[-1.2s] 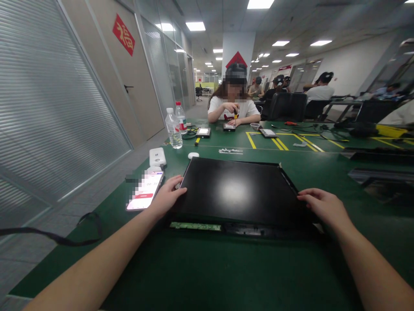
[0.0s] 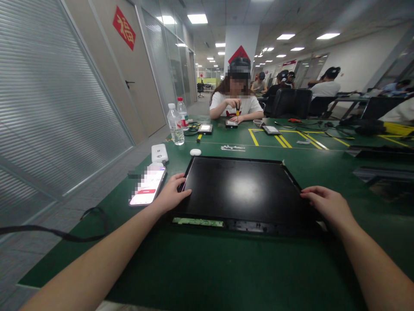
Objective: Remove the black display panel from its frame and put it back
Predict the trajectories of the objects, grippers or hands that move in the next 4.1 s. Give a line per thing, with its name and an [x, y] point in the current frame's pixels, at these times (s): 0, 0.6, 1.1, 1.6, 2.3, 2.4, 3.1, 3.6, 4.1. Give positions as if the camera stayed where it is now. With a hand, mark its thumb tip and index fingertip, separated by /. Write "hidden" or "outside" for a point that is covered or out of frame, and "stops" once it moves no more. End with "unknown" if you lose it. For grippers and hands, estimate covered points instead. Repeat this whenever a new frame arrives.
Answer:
left hand: [191, 190]/[190, 183] [191, 191]/[190, 183] [192, 192]/[192, 182] [191, 209]/[200, 195] [192, 214]/[204, 207] [192, 215]/[202, 213] [187, 189]/[189, 182] [183, 188]/[190, 185] [182, 188]/[189, 183]

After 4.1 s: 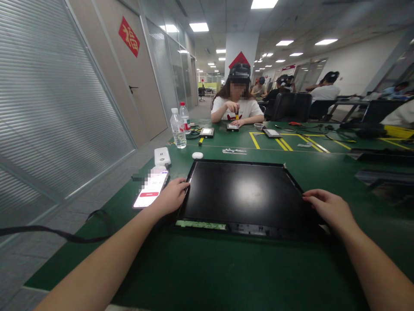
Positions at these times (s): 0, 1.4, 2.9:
left hand: [185, 190]/[191, 186] [188, 184]/[189, 175] [188, 176]/[193, 173]

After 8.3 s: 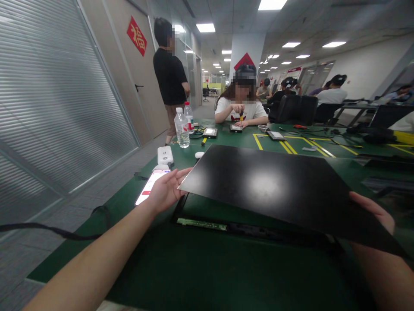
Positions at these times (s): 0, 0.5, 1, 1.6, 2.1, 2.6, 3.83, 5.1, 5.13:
black display panel: [272, 184] [242, 183] [239, 182] [242, 185] [243, 187] stops
left hand: [181, 171]/[193, 169] [174, 172]/[185, 162] [182, 176]/[191, 162] [190, 183]/[197, 171] [192, 186]/[199, 175] [198, 187]/[199, 175] [199, 188]/[199, 172] [193, 183]/[194, 177] [193, 184]/[193, 177]

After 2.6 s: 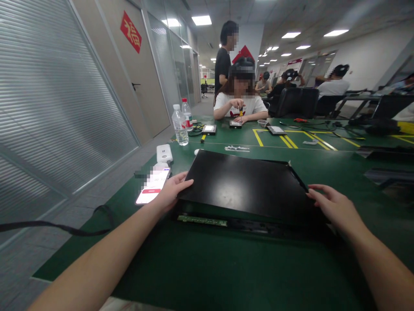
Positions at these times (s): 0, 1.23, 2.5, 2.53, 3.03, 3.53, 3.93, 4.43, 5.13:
left hand: [197, 183]/[198, 172] [198, 184]/[198, 169] [193, 180]/[193, 174] [193, 181]/[193, 174] [197, 188]/[193, 181] [194, 186]/[194, 182] [197, 190]/[194, 183] stops

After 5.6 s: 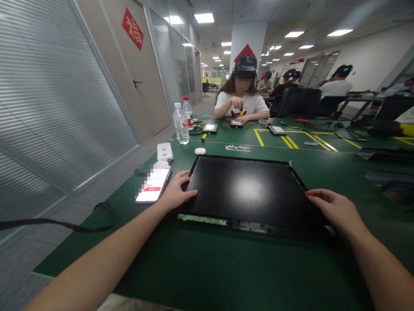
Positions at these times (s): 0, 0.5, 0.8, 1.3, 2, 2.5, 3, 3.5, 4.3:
left hand: [196, 191]/[194, 184] [196, 191]/[193, 183] [195, 189]/[195, 180] [191, 185]/[191, 177] [189, 185]/[194, 181] [188, 178]/[190, 172] [190, 177]/[186, 169] [195, 180]/[188, 170] [193, 180]/[196, 169]

